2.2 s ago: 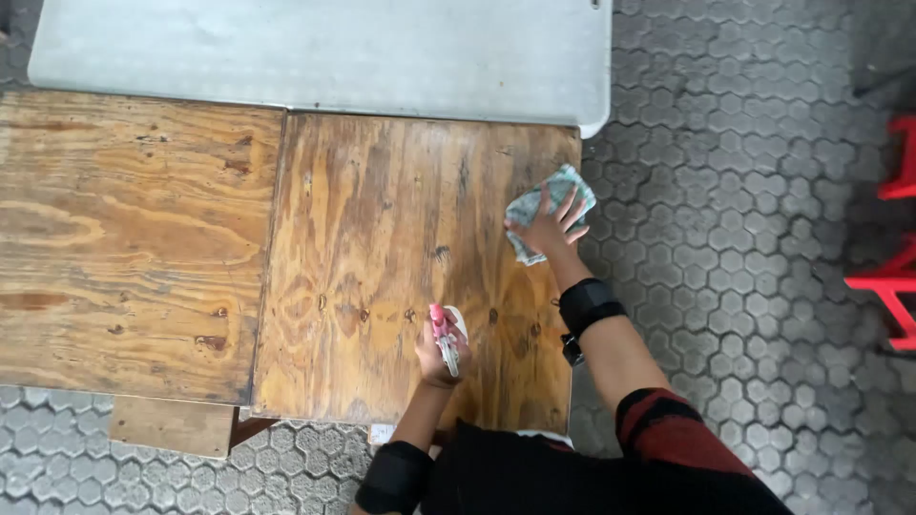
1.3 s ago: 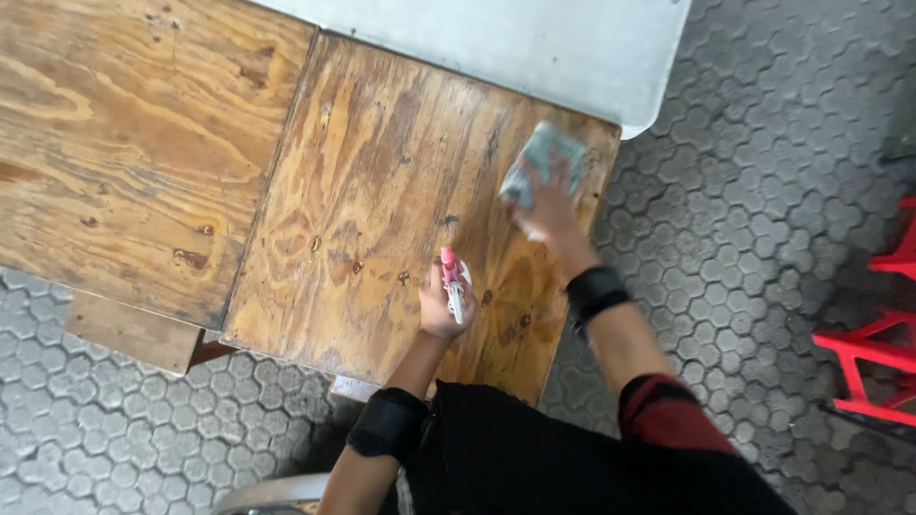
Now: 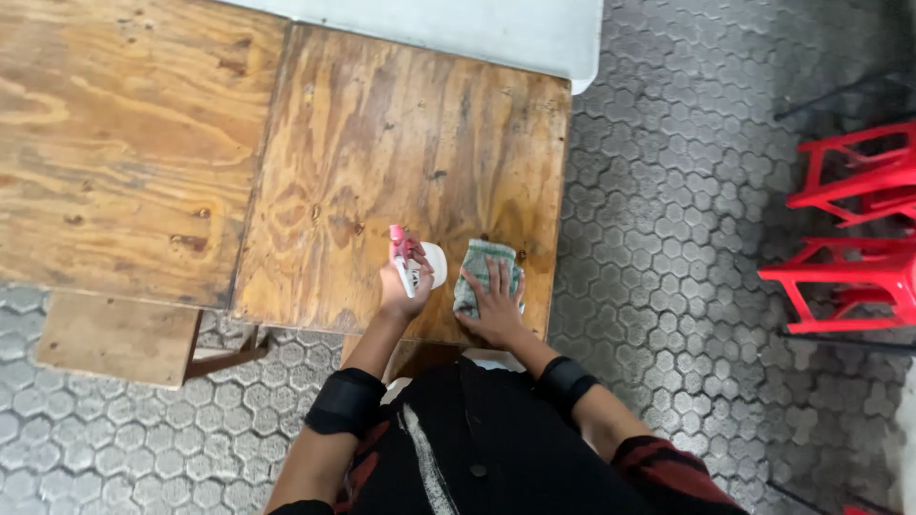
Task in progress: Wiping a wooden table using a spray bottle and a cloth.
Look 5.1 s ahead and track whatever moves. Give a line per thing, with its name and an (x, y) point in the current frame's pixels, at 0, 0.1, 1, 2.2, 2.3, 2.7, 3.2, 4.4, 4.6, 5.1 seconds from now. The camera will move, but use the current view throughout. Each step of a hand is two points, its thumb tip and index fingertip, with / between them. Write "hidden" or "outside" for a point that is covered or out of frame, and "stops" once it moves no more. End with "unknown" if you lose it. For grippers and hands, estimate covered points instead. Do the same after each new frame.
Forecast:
white spray bottle with pink nozzle: (417, 263) (415, 264) (410, 284) (388, 294) (389, 294) (401, 293) (407, 299) (427, 289) (430, 283) (421, 290)
green and white checked cloth: (488, 278) (486, 264) (479, 240) (477, 216) (475, 223) (481, 290) (480, 272) (478, 183) (482, 216) (483, 215)
left hand: (425, 268)/(420, 247) (428, 268)/(419, 248) (423, 288)/(414, 268) (402, 298)/(389, 273) (404, 298)/(392, 274) (410, 292)/(407, 275) (415, 296)/(409, 279) (442, 293)/(429, 272) (443, 290)/(427, 264) (434, 287)/(422, 268)
right hand: (456, 315)/(463, 270) (453, 301)/(461, 256) (448, 274)/(459, 236) (444, 247)/(454, 213) (443, 255)/(454, 220) (456, 328)/(456, 290) (453, 309)/(453, 274) (446, 208)/(456, 180) (451, 242)/(462, 210) (452, 246)/(461, 212)

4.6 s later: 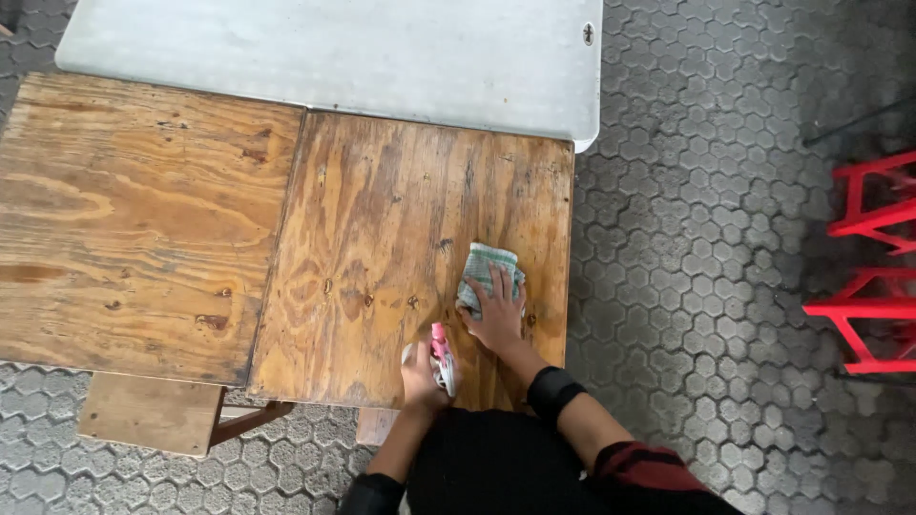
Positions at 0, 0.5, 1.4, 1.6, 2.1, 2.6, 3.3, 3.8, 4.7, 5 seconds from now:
white spray bottle with pink nozzle: (439, 359) (431, 368) (419, 359) (414, 361) (413, 367) (416, 342) (412, 307) (414, 295) stops
green and white checked cloth: (491, 280) (492, 278) (492, 262) (499, 290) (499, 300) (496, 258) (490, 222) (509, 277) (517, 197) (510, 175)
left hand: (454, 365)/(436, 340) (444, 364)/(430, 345) (427, 355)/(417, 340) (431, 358)/(416, 342) (416, 355)/(410, 342) (423, 334)/(416, 323) (425, 304)/(412, 289) (424, 291)/(414, 277) (424, 285)/(411, 271) (421, 287)/(408, 269)
right hand: (461, 309)/(470, 277) (463, 312)/(470, 277) (462, 290)/(471, 259) (471, 319)/(478, 285) (471, 330)/(476, 299) (468, 285)/(474, 255) (461, 248)/(472, 217) (479, 298)/(489, 269) (482, 217)/(499, 189) (477, 192)/(493, 168)

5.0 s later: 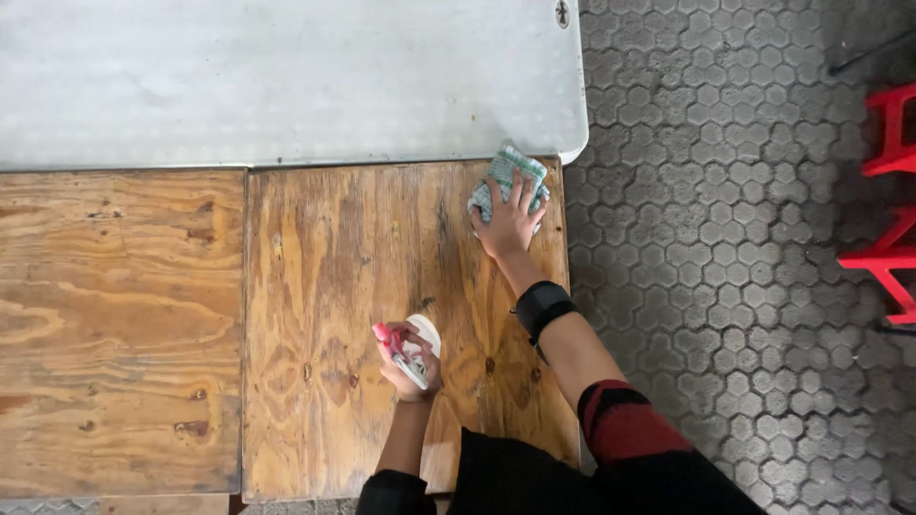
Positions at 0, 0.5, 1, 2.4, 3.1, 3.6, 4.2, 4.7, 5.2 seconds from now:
white spray bottle with pink nozzle: (411, 351) (415, 336) (418, 342) (406, 347) (402, 346) (400, 339) (412, 398) (391, 486) (387, 477)
green and white checked cloth: (510, 185) (520, 278) (509, 246) (510, 299) (519, 185) (517, 232) (520, 300) (515, 324) (514, 344)
left hand: (421, 345)/(404, 326) (429, 332)/(411, 320) (426, 331)/(410, 322) (421, 345)/(398, 327) (417, 341)/(391, 324) (419, 336)/(392, 319) (424, 398)/(409, 383) (406, 473)/(402, 465) (395, 475)/(398, 457)
right hand: (473, 210)/(489, 177) (488, 301)/(501, 269) (472, 274)/(486, 239) (481, 329)/(488, 295) (486, 212)/(499, 177) (487, 257)/(497, 225) (490, 325)/(497, 292) (484, 349)/(494, 314) (486, 374)/(492, 339)

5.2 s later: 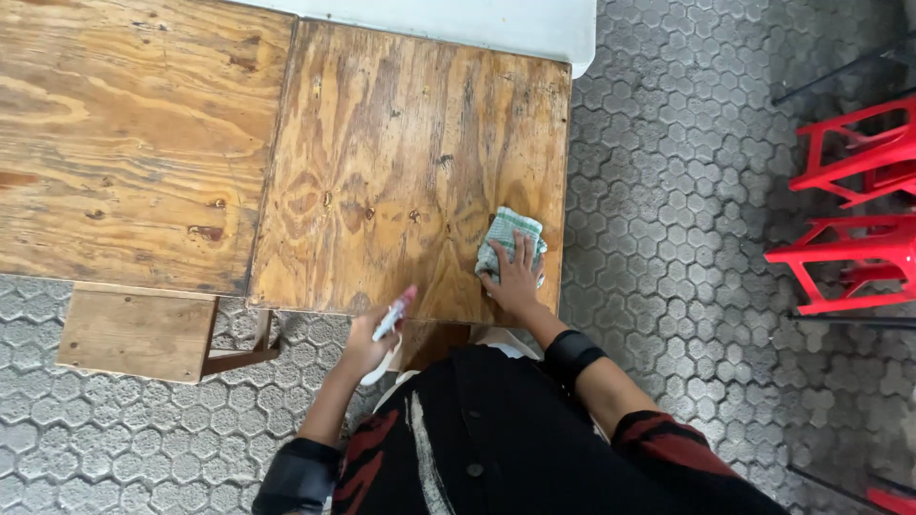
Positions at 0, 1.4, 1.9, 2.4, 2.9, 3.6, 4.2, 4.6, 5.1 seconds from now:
white spray bottle with pink nozzle: (385, 336) (389, 263) (387, 266) (395, 264) (390, 262) (376, 250) (351, 267) (354, 274) (356, 265)
green and white checked cloth: (511, 246) (466, 224) (503, 269) (467, 227) (449, 195) (504, 273) (464, 270) (479, 222) (485, 214)
left hand: (393, 335)/(398, 320) (392, 259)/(385, 244) (400, 267)/(387, 248) (402, 263)/(388, 246) (401, 256)/(384, 244) (389, 253)/(380, 229) (362, 275)/(353, 246) (360, 275)/(357, 253) (364, 266)/(358, 245)
right hand: (482, 274)/(492, 240) (442, 268)/(439, 229) (484, 314)/(477, 279) (448, 273)/(438, 236) (430, 247)/(422, 210) (476, 288)/(501, 261) (435, 274)/(466, 243) (445, 230)/(474, 199) (451, 226)/(477, 195)

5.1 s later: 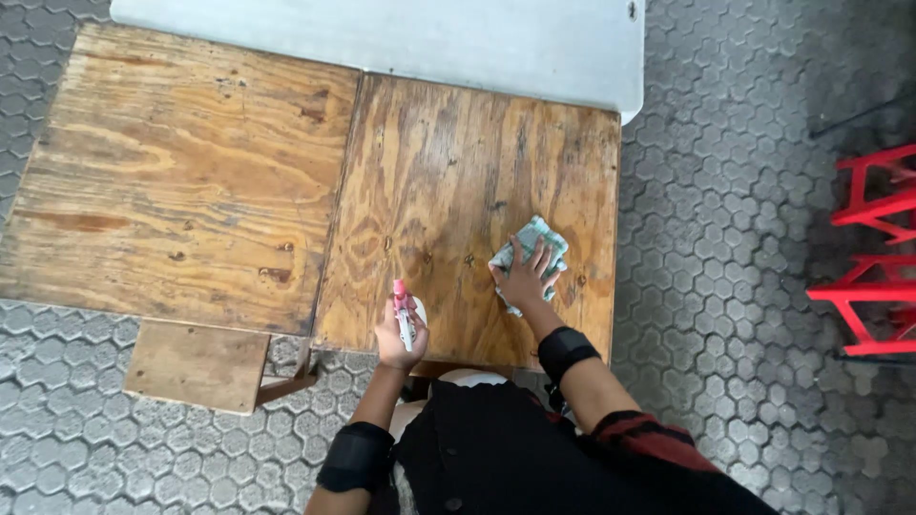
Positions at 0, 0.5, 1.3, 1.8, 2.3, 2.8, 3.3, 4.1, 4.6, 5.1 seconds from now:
white spray bottle with pink nozzle: (406, 315) (406, 290) (423, 297) (423, 297) (423, 297) (423, 297) (423, 297) (423, 297) (433, 262) (447, 254)
green and white checked cloth: (528, 262) (526, 256) (513, 269) (513, 269) (513, 269) (513, 269) (513, 269) (513, 269) (526, 228) (509, 184)
left hand: (413, 315)/(408, 295) (419, 296)/(407, 275) (385, 386)/(384, 380) (404, 401)/(399, 400) (407, 361)/(402, 358) (435, 356)/(428, 351) (436, 376)/(429, 367) (427, 323)/(388, 280) (444, 281)/(426, 251) (455, 280)/(436, 241)
right hand: (489, 267)/(513, 236) (490, 269)/(513, 237) (520, 380)/(519, 365) (511, 428)/(516, 410) (512, 373)/(514, 358) (503, 365)/(505, 351) (496, 381)/(496, 367) (510, 309)/(538, 274) (487, 256)/(517, 218) (477, 219)/(495, 181)

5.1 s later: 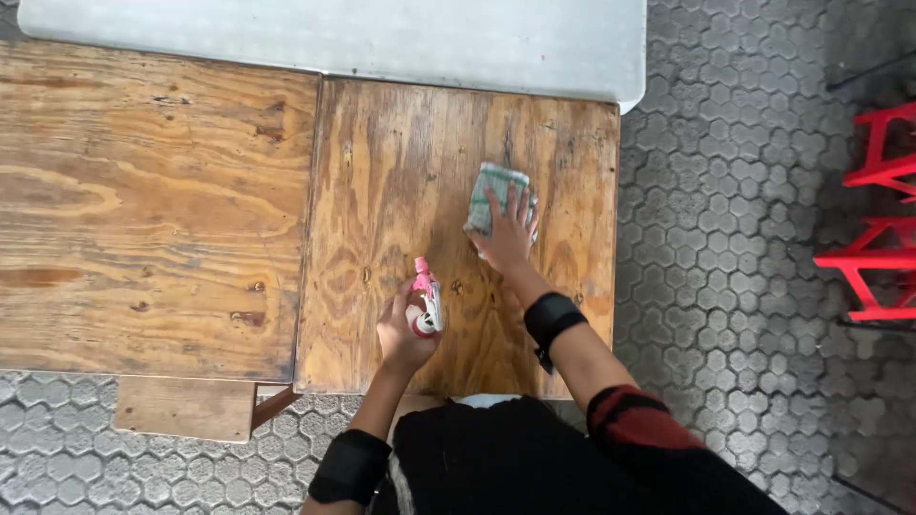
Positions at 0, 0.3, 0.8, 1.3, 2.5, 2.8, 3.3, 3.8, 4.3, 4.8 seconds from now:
white spray bottle with pink nozzle: (425, 300) (416, 310) (426, 347) (426, 346) (410, 306) (437, 292) (440, 272) (437, 258) stops
green and white checked cloth: (501, 205) (508, 297) (508, 307) (504, 290) (517, 308) (512, 251) (543, 170) (584, 221) (555, 141) (513, 225)
left hand: (438, 320)/(413, 280) (433, 327)/(408, 291) (438, 352)/(425, 317) (437, 356)/(427, 319) (431, 308)/(415, 283) (449, 301)/(432, 270) (450, 280)/(429, 247) (454, 267)/(439, 247) stops
right hand: (467, 232)/(487, 187) (477, 318)/(491, 272) (478, 315)/(494, 266) (473, 298)/(489, 251) (477, 323)/(498, 272) (473, 272)/(496, 220) (505, 191)/(533, 152) (546, 247)/(586, 213) (508, 167)/(546, 125) (485, 273)/(499, 223)

